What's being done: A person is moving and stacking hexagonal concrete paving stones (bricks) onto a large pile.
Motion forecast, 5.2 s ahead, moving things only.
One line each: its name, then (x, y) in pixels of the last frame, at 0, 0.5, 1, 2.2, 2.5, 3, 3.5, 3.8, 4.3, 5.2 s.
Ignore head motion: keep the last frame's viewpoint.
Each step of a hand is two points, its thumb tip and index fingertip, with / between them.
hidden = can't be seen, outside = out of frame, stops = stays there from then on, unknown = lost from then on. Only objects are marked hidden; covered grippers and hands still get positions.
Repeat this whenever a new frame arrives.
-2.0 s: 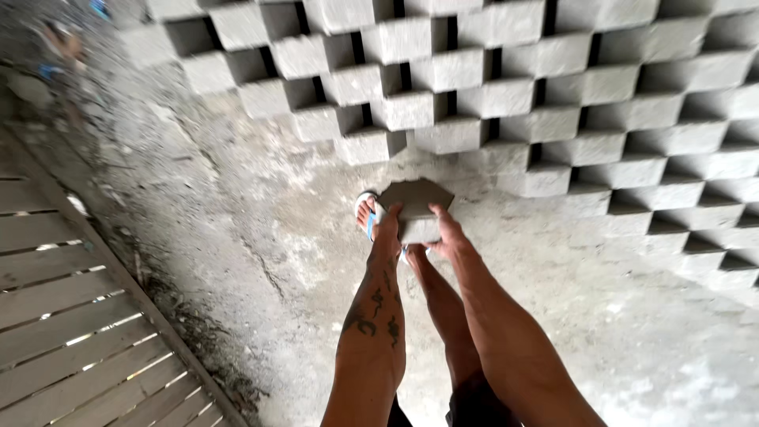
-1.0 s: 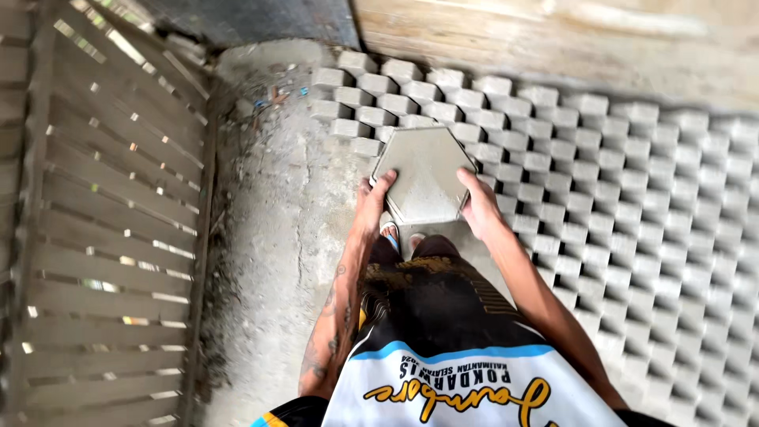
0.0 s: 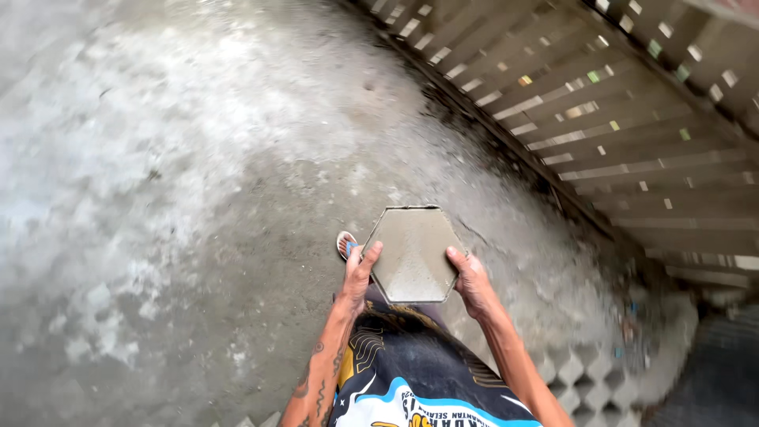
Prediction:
gray hexagonal concrete paver: (414, 254) (270, 179) (180, 79) outside outside outside outside outside outside outside
left hand: (385, 241)/(378, 243) (230, 183)/(236, 193) (148, 93)/(165, 111) outside outside outside outside outside outside outside
right hand: (448, 249)/(443, 252) (288, 154)/(297, 163) (176, 43)/(203, 64) outside outside outside outside outside outside outside

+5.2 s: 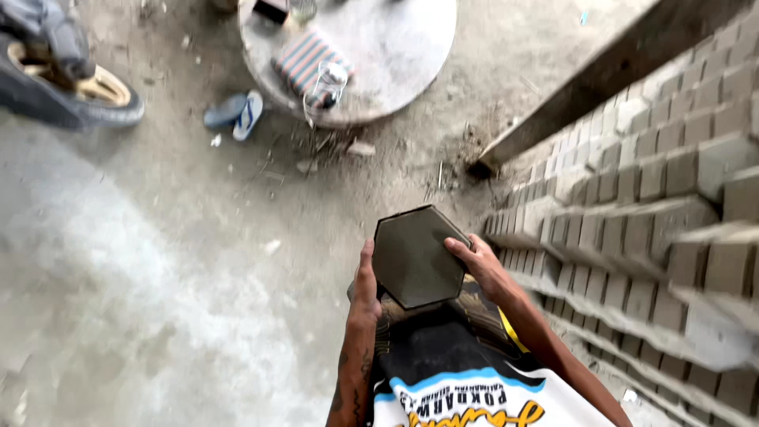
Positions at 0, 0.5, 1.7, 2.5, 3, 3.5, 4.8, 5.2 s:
gray hexagonal concrete paver: (420, 257) (426, 32) outside outside outside outside outside outside
left hand: (360, 239)/(366, 236) (394, 10)/(386, 37) outside outside outside outside outside outside
right hand: (450, 236)/(455, 238) (454, 14)/(456, 37) outside outside outside outside outside outside

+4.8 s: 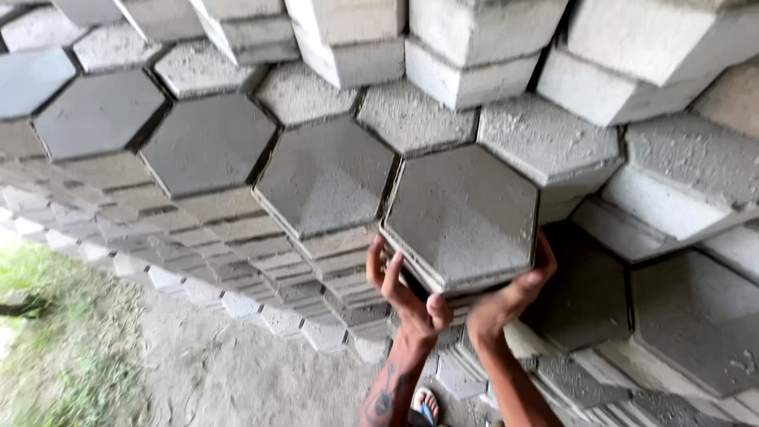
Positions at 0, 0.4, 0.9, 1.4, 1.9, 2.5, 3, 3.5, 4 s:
left hand: (441, 298)/(403, 249) (429, 300)/(400, 256) (423, 308)/(405, 268) (408, 344)/(401, 310) outside outside outside outside outside
right hand: (539, 274)/(537, 231) (498, 280)/(531, 253) (470, 289)/(471, 268) (465, 338)/(480, 313) outside outside outside outside outside

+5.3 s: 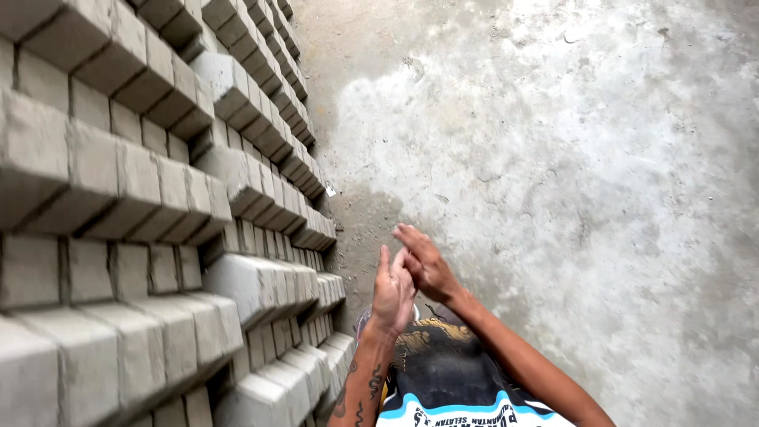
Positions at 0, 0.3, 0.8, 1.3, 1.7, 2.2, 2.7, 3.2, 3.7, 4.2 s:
left hand: (381, 249)/(411, 236) (381, 143)/(393, 141) outside outside outside outside outside outside outside outside
right hand: (405, 260)/(394, 234) (406, 142)/(399, 150) outside outside outside outside outside outside outside outside

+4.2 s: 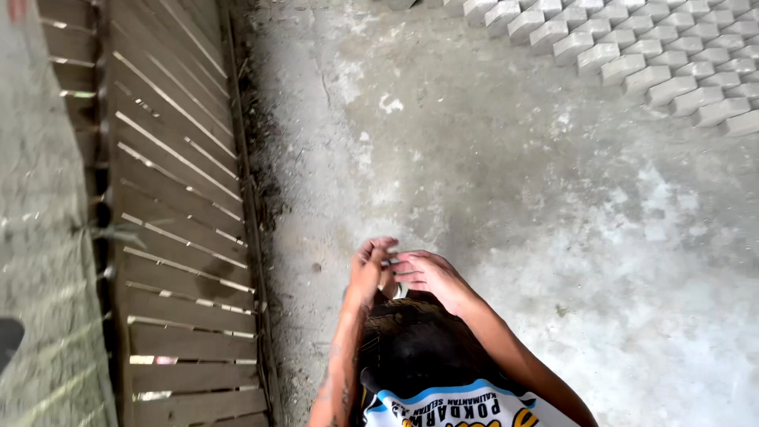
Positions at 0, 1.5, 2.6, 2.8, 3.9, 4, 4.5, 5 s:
left hand: (383, 245)/(390, 241) outside outside outside outside outside outside outside
right hand: (411, 255)/(398, 256) outside outside outside outside outside outside outside

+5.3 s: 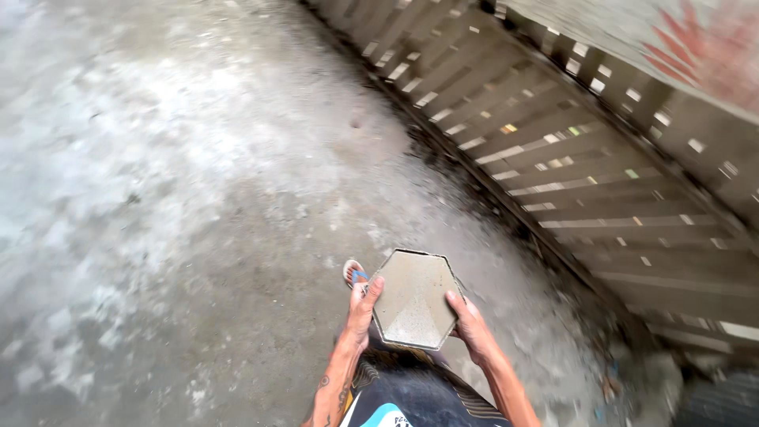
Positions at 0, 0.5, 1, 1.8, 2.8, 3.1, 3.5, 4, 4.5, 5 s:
gray hexagonal concrete paver: (416, 299) (278, 195) (173, 84) outside outside outside outside outside outside outside
left hand: (378, 281)/(377, 280) (255, 204)/(258, 218) (167, 118)/(183, 136) outside outside outside outside outside outside outside
right hand: (449, 294)/(439, 295) (306, 173)/(312, 189) (176, 48)/(202, 75) outside outside outside outside outside outside outside

